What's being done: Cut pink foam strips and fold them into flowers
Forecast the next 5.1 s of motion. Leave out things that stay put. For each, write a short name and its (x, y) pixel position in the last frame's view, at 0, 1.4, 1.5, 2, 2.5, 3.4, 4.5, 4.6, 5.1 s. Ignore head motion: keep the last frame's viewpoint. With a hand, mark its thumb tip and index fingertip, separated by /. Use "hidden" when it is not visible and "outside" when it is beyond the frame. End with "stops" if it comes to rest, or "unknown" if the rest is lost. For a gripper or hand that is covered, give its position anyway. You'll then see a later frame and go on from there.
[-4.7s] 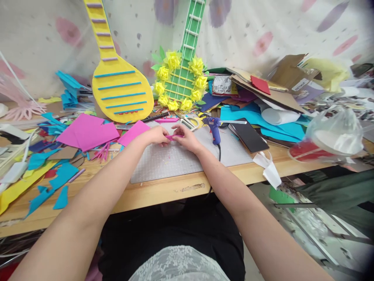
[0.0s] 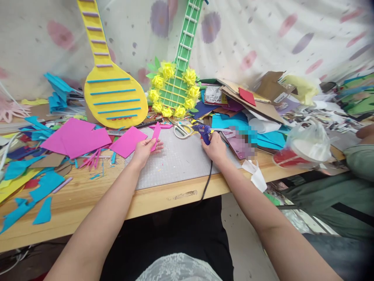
black smartphone: (240, 144) (240, 144) (240, 144) (232, 147) (228, 150) stops
right hand: (204, 141)/(209, 139) (246, 149)/(238, 141) (246, 149)/(238, 141) (247, 151)/(238, 142) (238, 155)/(227, 151) (241, 155)/(231, 154) (229, 152)/(228, 137) (232, 151)/(230, 136) (231, 164)/(233, 143)

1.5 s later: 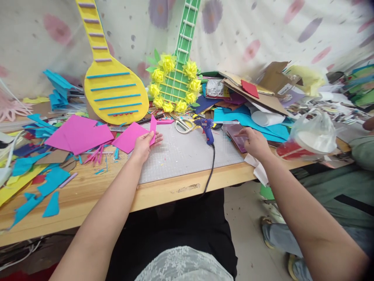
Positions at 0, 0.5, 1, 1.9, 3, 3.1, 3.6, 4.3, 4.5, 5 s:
black smartphone: (237, 138) (235, 139) (230, 143) (229, 144) (228, 143) (228, 143) (230, 144) (224, 139) stops
white face mask: (258, 168) (258, 168) (258, 168) (258, 168) (258, 168) (258, 168) (258, 168) (241, 167) (238, 167) (237, 166)
right hand: (248, 142)/(240, 134) (249, 144)/(240, 135) (241, 148)/(229, 145) (243, 149)/(233, 147) (231, 145)/(230, 130) (234, 144)/(232, 130) (233, 158)/(235, 136) (221, 154)/(226, 127) (219, 152)/(224, 126) (227, 147)/(230, 128)

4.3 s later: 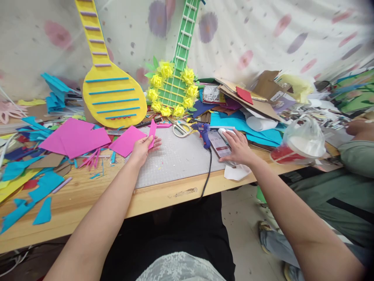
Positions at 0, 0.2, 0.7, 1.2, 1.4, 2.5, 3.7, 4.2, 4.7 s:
folded pink foam strip: (152, 133) (152, 133) (151, 134) (149, 133) (144, 134) stops
left hand: (154, 136)/(157, 137) (153, 136)/(157, 138) (153, 136)/(156, 137) (150, 135)/(154, 135) (146, 134)/(150, 133) stops
right hand: (218, 158)/(222, 132) (216, 156)/(220, 131) (223, 151)/(227, 132) (225, 144)/(223, 134) (227, 142)/(220, 136) (224, 143)/(217, 134) (224, 141)/(218, 133) (223, 143)/(217, 135) (221, 142)/(215, 135)

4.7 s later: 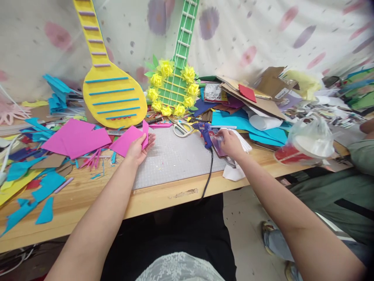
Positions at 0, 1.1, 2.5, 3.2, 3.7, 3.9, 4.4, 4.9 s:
folded pink foam strip: (145, 134) (158, 139) (159, 140) (159, 121) stops
left hand: (146, 135)/(150, 133) (160, 139)/(162, 142) (158, 146)/(155, 148) (122, 133)/(123, 134) (140, 143)/(137, 140) (139, 144)/(138, 140) (136, 141)/(138, 137) (135, 140)/(135, 131)
right hand: (223, 142)/(216, 135) (152, 133)/(156, 136) (166, 125)/(166, 130) (170, 120)/(173, 118) (164, 122)/(168, 122) (166, 131)/(166, 131) (222, 146)/(215, 143) (236, 144)/(227, 138)

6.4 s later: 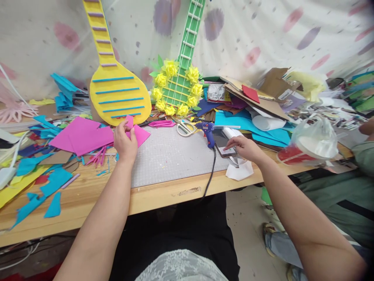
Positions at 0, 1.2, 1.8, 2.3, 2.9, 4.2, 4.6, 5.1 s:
pink foam rectangle: (129, 126) (161, 145) stops
left hand: (132, 130)/(128, 122) (171, 149)/(174, 139) (171, 153)/(175, 142) (162, 152)/(171, 140) (149, 146)/(156, 131) (154, 144)/(152, 133) (153, 143)/(144, 127) (153, 141)/(142, 126)
right hand: (239, 149)/(227, 147) (236, 146)/(225, 142) (236, 147)/(225, 142) (226, 143)/(223, 134) (223, 146)/(226, 132) (174, 143)/(172, 135) stops

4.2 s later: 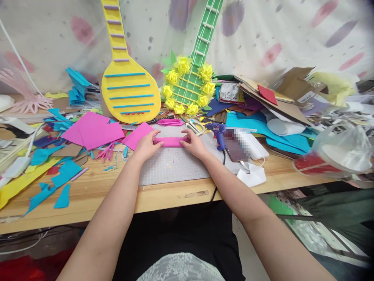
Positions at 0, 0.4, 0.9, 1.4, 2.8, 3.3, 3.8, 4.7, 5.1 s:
left hand: (162, 143)/(160, 132) (160, 142)/(152, 124) (160, 140)/(150, 124) (159, 141)/(154, 134) (169, 145)/(159, 140) (170, 144)/(159, 139) (158, 145)/(150, 136) (164, 146)/(164, 136) (162, 139)/(165, 138)
right hand: (182, 142)/(180, 134) (183, 142)/(181, 130) (183, 140)/(179, 132) (184, 139)/(179, 134) (181, 144)/(180, 135) (174, 144)/(168, 139) (176, 144)/(170, 138) (178, 146)/(172, 135) (178, 140)/(173, 130)

